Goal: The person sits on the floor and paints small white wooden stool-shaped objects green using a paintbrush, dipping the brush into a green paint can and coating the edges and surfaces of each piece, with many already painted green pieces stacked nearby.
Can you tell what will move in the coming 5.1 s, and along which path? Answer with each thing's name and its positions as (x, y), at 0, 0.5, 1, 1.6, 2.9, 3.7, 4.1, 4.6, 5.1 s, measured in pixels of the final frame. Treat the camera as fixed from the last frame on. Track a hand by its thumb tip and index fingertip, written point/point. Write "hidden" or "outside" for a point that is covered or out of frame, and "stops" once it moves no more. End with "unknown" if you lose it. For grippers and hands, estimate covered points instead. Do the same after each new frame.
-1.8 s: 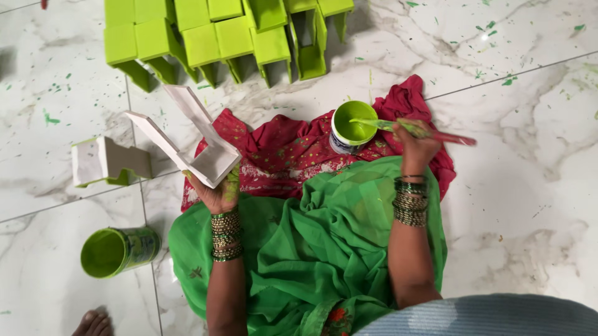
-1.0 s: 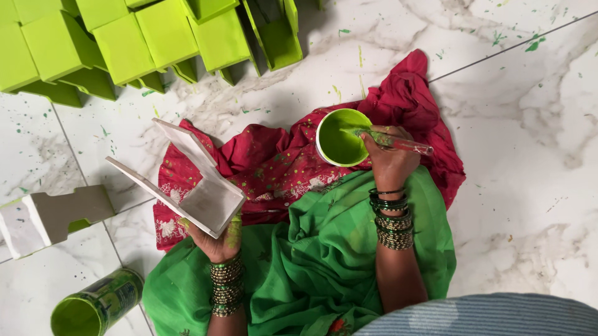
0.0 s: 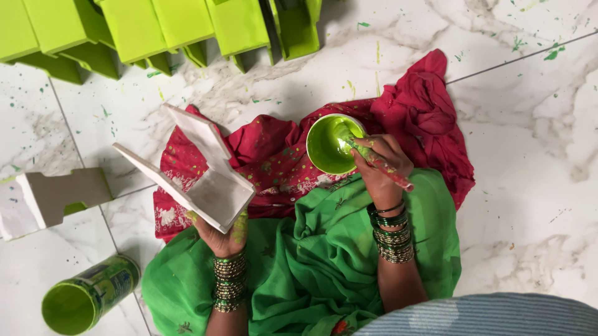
white wooden stool-shaped piece: (200, 175) (194, 174) (194, 172) (198, 147) (209, 145) (208, 143) (206, 140) (209, 138) (215, 137)
red-handled paintbrush: (372, 158) (346, 162) (344, 162) (342, 154) (371, 139) (390, 132) (420, 144) (415, 145) (414, 145)
left hand: (190, 215)/(199, 191) (185, 213)/(196, 191) (185, 212)/(198, 188) (192, 187)/(202, 167) (201, 184)/(211, 165) (200, 183)/(212, 161) (196, 178)/(210, 154) (197, 177)/(209, 154) (207, 174)/(212, 154)
right hand: (351, 150)/(356, 140) (331, 157)/(332, 148) (329, 159)/(329, 149) (327, 152)/(328, 147) (355, 137)/(362, 132) (375, 125)/(386, 120) (413, 135)/(421, 132) (409, 141)/(415, 133) (409, 137)/(416, 132)

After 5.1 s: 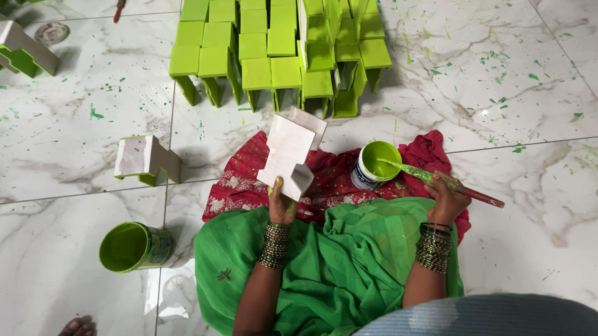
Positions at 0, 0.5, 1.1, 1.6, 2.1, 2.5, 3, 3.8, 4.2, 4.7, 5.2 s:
white wooden stool-shaped piece: (291, 153) (283, 158) (319, 170) (297, 163) (316, 170) (310, 165) (304, 163) stops
red-handled paintbrush: (439, 182) (439, 183) (439, 184) (443, 191) (456, 191) (456, 184) (386, 196) (365, 201) (371, 207) stops
left hand: (277, 178)/(281, 168) (260, 180)/(276, 167) (299, 196)/(286, 173) (300, 192)/(263, 169) (314, 195)/(282, 168) (309, 189)/(277, 166) (306, 191)/(267, 168) stops
right hand: (435, 175)/(440, 173) (434, 175)/(438, 173) (436, 180)/(440, 176) (437, 188)/(440, 184) (459, 191)/(462, 187) (466, 185)/(466, 180) (394, 206)/(399, 190) (368, 210)/(372, 198) (370, 214)/(376, 203) stops

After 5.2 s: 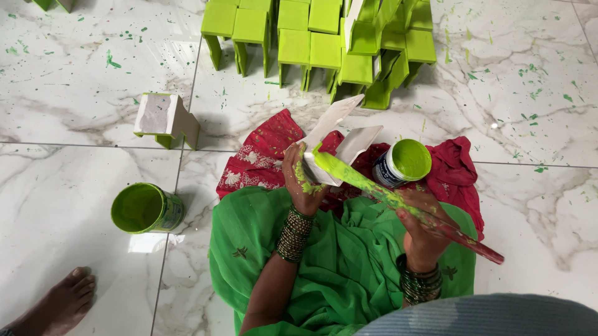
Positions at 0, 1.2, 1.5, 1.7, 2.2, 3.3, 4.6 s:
red-handled paintbrush: (406, 207) (428, 226) (440, 238) (424, 233) (432, 239) (429, 230) (421, 226)
left hand: (334, 175)/(302, 145) (335, 175)/(297, 144) (331, 173)/(294, 145) (332, 174)/(297, 144) (331, 172)/(294, 144) (331, 170)/(291, 143) (331, 170)/(287, 144)
right hand: (399, 211)/(411, 197) (415, 226)/(425, 216) (417, 230)/(429, 221) (405, 229)/(415, 220) (406, 233)/(417, 223) (411, 228)/(423, 221) (404, 225)/(415, 216)

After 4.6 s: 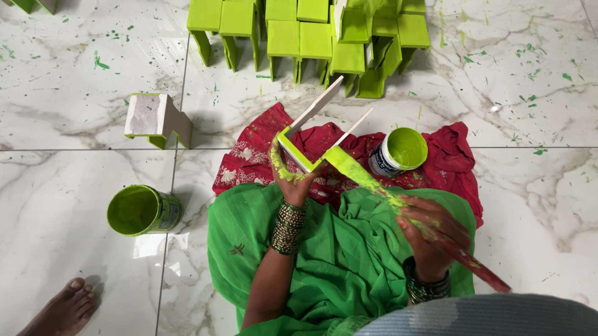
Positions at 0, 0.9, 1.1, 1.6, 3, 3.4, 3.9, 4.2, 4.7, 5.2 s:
white wooden stool-shaped piece: (318, 133) (315, 131) (318, 132) (319, 133) (324, 135) (325, 135) (330, 139) (340, 142) stops
red-handled paintbrush: (413, 217) (415, 220) (409, 215) (406, 210) (437, 198) (443, 193) (458, 197) (401, 204) (401, 204) (388, 204)
left hand: (324, 163)/(278, 139) (321, 162)/(276, 139) (324, 163)/(279, 139) (325, 162)/(280, 138) (327, 164)/(283, 140) (326, 167)/(284, 141) (326, 168)/(287, 141) (333, 170)/(298, 140) stops
right hand: (397, 216)/(407, 206) (394, 214)/(403, 205) (391, 213)/(402, 206) (392, 210)/(400, 201) (421, 198)/(435, 192) (429, 192)/(442, 185) (442, 192)/(457, 185) (387, 206)/(400, 197) (389, 208)/(401, 199) (377, 209)/(387, 199)

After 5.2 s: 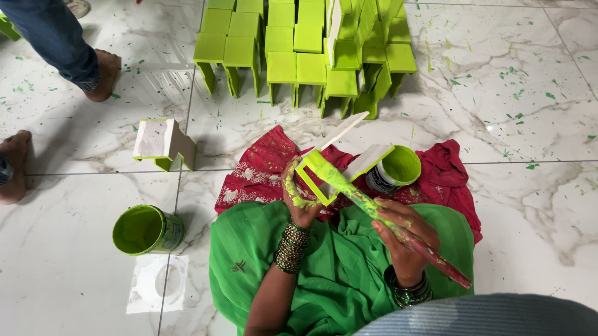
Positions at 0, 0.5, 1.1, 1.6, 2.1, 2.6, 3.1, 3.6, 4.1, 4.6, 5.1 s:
red-handled paintbrush: (385, 218) (384, 218) (380, 215) (378, 215) (391, 213) (400, 207) (403, 204) (413, 204) (426, 202) (429, 195) (392, 217)
right hand: (375, 224)/(383, 214) (372, 223)/(380, 213) (371, 222)/(379, 213) (368, 219)/(377, 209) (380, 217)/(390, 208) (388, 212)/(399, 204) (390, 205)/(402, 195) (398, 201)/(410, 192) (410, 198)/(425, 190) (415, 192)/(428, 186) (381, 220)/(389, 211)

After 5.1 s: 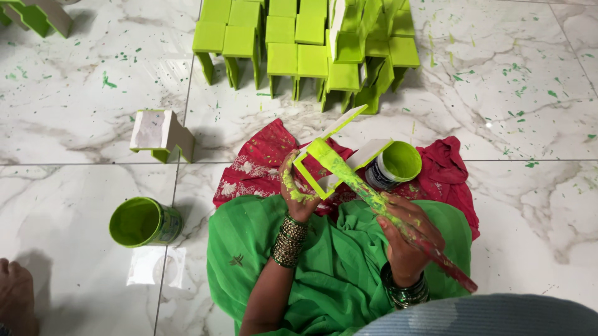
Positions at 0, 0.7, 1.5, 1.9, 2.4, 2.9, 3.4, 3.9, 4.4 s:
white wooden stool-shaped piece: (336, 156) (333, 152) (304, 137) (296, 147) (291, 148) (295, 148) (291, 146) (290, 146) (296, 147)
red-handled paintbrush: (391, 213) (390, 222) (441, 207) (421, 194) (401, 194) (415, 197) (405, 202) (406, 199) (420, 197)
left hand: (332, 181)/(294, 155) (328, 182)/(292, 153) (287, 169)/(289, 159) (271, 169)/(294, 157) (269, 169)/(298, 157) (270, 168)/(300, 158) (267, 167)/(298, 158) (266, 167)/(298, 158) (271, 168)/(299, 159)
right hand: (380, 216)/(388, 206) (379, 227)/(388, 217) (453, 222)/(463, 211) (433, 215)/(448, 201) (414, 204)/(428, 190) (420, 207)/(430, 194) (405, 210)/(415, 197) (405, 206)/(415, 194) (424, 203)/(435, 195)

